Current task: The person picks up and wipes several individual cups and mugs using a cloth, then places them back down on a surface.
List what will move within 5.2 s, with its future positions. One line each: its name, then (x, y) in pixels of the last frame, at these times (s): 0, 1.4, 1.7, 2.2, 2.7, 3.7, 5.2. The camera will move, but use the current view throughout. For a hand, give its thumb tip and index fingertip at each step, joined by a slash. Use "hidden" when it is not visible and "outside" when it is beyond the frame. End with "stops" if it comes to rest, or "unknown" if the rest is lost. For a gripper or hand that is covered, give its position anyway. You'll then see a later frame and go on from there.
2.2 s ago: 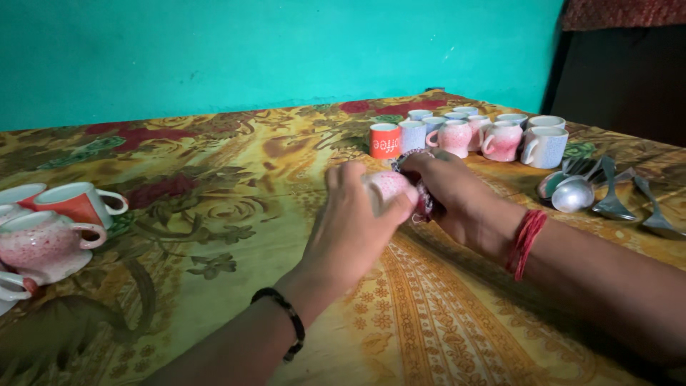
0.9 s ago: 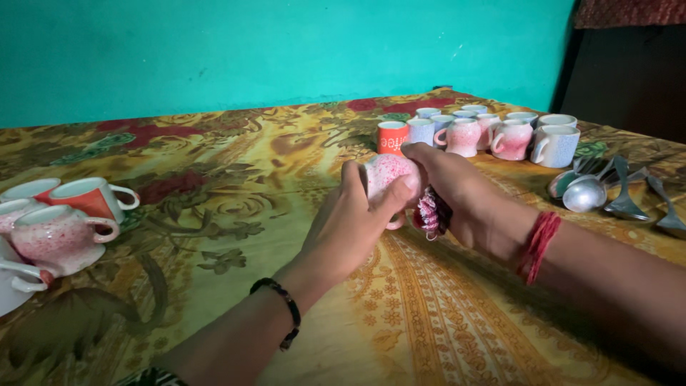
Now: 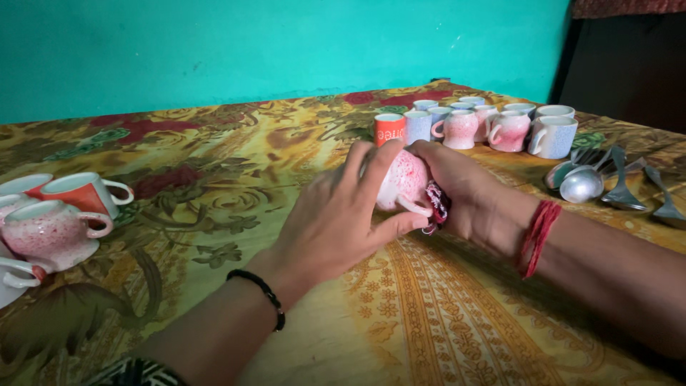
pink speckled ceramic cup: (402, 180) (396, 182) (379, 191) (398, 170) (396, 179) (394, 182) (385, 190)
maroon and white cloth: (435, 203) (431, 205) (417, 194) (435, 198) (432, 200) (432, 202) (417, 210)
left hand: (420, 221)/(391, 143) (414, 165)/(378, 173) (354, 155)/(389, 206) (415, 196)/(371, 160) (417, 188)/(368, 191) (417, 193)/(365, 194) (381, 167)/(377, 180)
right hand: (405, 147)/(392, 164) (403, 142)/(395, 162) (381, 147)/(411, 188) (412, 132)/(399, 153) (405, 139)/(398, 162) (406, 141)/(396, 164) (392, 144)/(394, 180)

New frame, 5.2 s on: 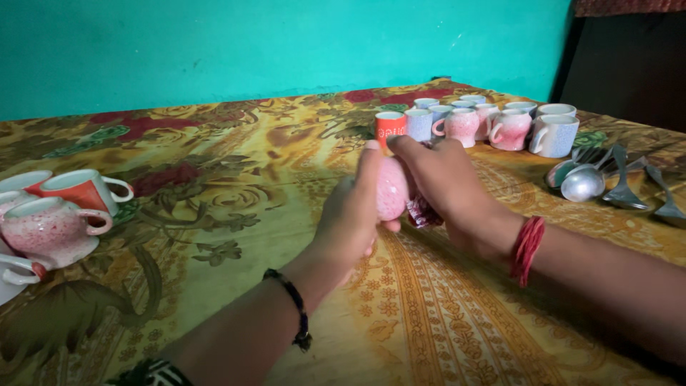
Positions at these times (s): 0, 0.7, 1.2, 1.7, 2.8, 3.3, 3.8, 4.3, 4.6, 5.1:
pink speckled ceramic cup: (388, 189) (401, 179) (392, 186) (398, 180) (402, 178) (388, 187) (399, 174) (390, 188) (406, 185) (397, 187)
maroon and white cloth: (420, 208) (436, 209) (427, 205) (434, 204) (433, 206) (425, 204) (431, 198) (427, 205) (436, 201) (428, 204)
left hand: (384, 166)/(379, 178) (428, 192)/(386, 150) (387, 158)/(385, 170) (419, 178)/(382, 162) (419, 198)/(397, 119) (368, 147)/(393, 197) (409, 179)/(376, 150) (368, 153)/(392, 202) (424, 220)/(403, 153) (411, 173)/(381, 171)
right hand: (395, 142)/(397, 178) (410, 140)/(401, 159) (401, 138)/(393, 163) (406, 142)/(403, 164) (411, 138)/(391, 152) (401, 138)/(392, 166) (411, 134)/(401, 153) (402, 144)/(396, 171) (412, 148)/(394, 159) (405, 144)/(395, 159)

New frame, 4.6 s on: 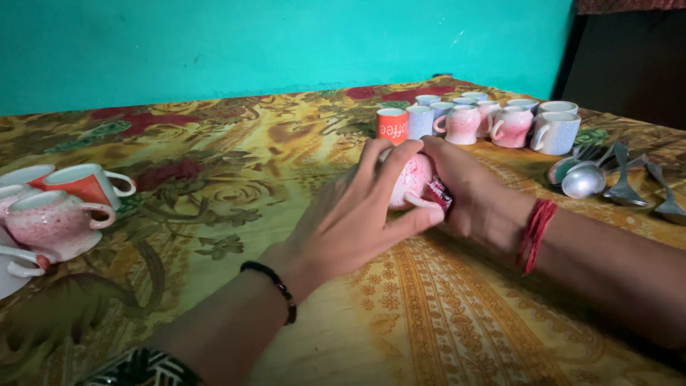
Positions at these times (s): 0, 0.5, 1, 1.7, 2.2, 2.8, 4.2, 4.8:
pink speckled ceramic cup: (408, 180) (399, 182) (394, 184) (396, 182) (408, 177) (397, 184) (391, 184) (407, 164)
left hand: (427, 215)/(406, 148) (413, 167)/(383, 166) (384, 170)/(381, 158) (391, 150)/(393, 203) (420, 197)/(392, 142) (392, 152)/(396, 199) (372, 144)/(382, 199) (426, 176)/(393, 161)
right hand: (415, 143)/(396, 154) (408, 139)/(398, 154) (400, 140)/(394, 159) (406, 136)/(395, 163) (412, 143)/(398, 157) (407, 136)/(398, 159) (398, 136)/(407, 166) (425, 133)/(414, 145)

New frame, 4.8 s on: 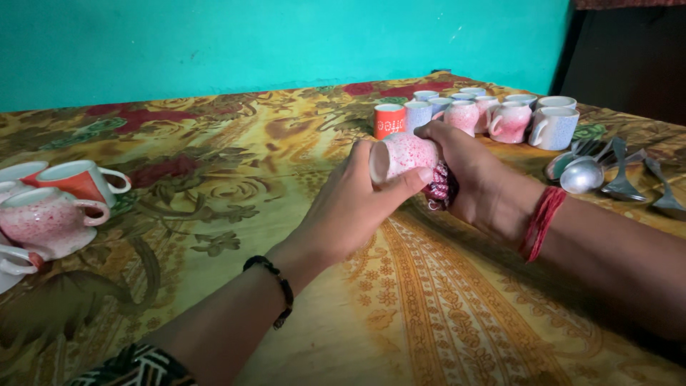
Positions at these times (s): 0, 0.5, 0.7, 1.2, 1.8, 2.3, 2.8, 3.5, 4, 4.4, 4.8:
pink speckled ceramic cup: (404, 160) (393, 170) (398, 171) (393, 174) (400, 169) (401, 172) (389, 181) (401, 172) (387, 179) (400, 171) (404, 167)
maroon and white cloth: (439, 186) (429, 184) (430, 189) (436, 190) (431, 197) (431, 194) (426, 195) (437, 195) (428, 194) (432, 192) (439, 193)
left hand: (422, 171)/(390, 157) (369, 135)/(383, 210) (386, 141)/(380, 176) (406, 151)/(379, 157) (417, 175)/(380, 132) (418, 202)/(396, 133) (379, 140)/(390, 199) (420, 184)/(388, 139) (371, 140)/(387, 199) (404, 147)/(388, 154) (421, 177)/(391, 136)
right hand: (422, 128)/(411, 140) (401, 119)/(413, 155) (407, 124)/(397, 147) (406, 126)/(399, 151) (404, 129)/(383, 144) (407, 131)/(393, 147) (393, 130)/(393, 159) (410, 131)/(399, 152) (399, 130)/(397, 161) (407, 131)/(398, 148) (415, 130)/(405, 149)

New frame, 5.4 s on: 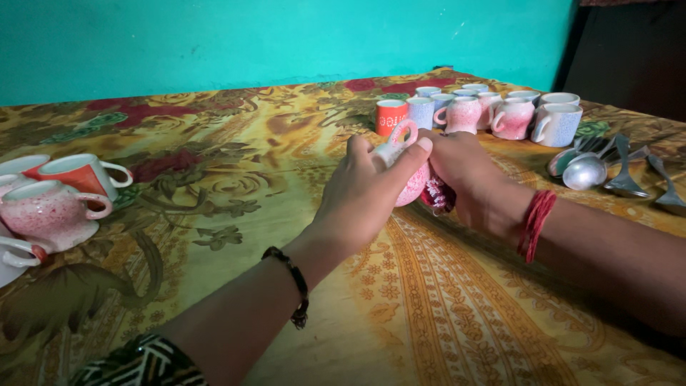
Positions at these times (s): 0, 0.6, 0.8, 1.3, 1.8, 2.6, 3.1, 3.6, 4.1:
pink speckled ceramic cup: (403, 174) (403, 177) (396, 178) (383, 178) (406, 176) (375, 174) (356, 170) (355, 174) (381, 170)
maroon and white cloth: (437, 193) (438, 193) (433, 191) (431, 188) (440, 175) (421, 192) (401, 160) (410, 162) (421, 164)
left hand: (426, 147)/(370, 157) (409, 142)/(389, 187) (385, 139)/(401, 184) (351, 146)/(390, 184) (407, 145)/(419, 183) (365, 133)/(372, 175) (336, 139)/(363, 177) (338, 139)/(368, 180) (377, 137)/(373, 161)
right hand: (414, 133)/(402, 144) (410, 132)/(403, 150) (403, 130)/(404, 158) (395, 129)/(407, 161) (439, 99)/(422, 126) (382, 139)/(374, 167) (399, 141)/(404, 137) (360, 172)/(351, 189) (386, 134)/(391, 162)

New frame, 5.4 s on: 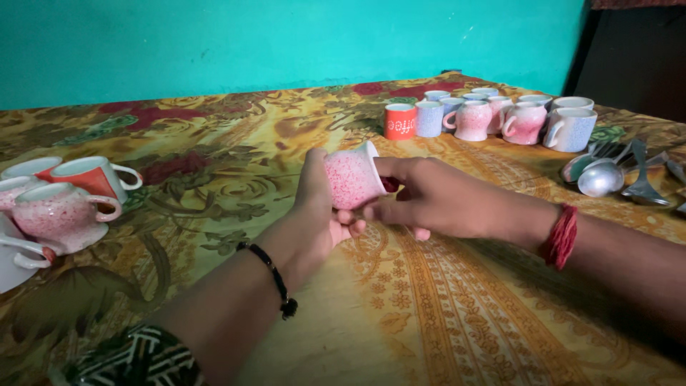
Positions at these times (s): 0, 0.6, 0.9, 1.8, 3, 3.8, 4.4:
pink speckled ceramic cup: (352, 177) (369, 181) (381, 187) (389, 189) (387, 190) (357, 181) (382, 190)
maroon and white cloth: (388, 183) hidden hidden hidden hidden (391, 191) (421, 188)
left hand: (321, 150)/(359, 179) (351, 146)/(376, 185) (371, 152)/(386, 180) (375, 153)/(393, 187) (373, 156)/(390, 192) (338, 151)/(364, 188) (377, 154)/(390, 190)
right hand: (366, 213)/(346, 186) (389, 199)/(387, 205) (403, 197)/(414, 197) (395, 198)/(411, 199) (394, 201)/(408, 202) (364, 210)/(371, 195) (392, 160)/(415, 196)

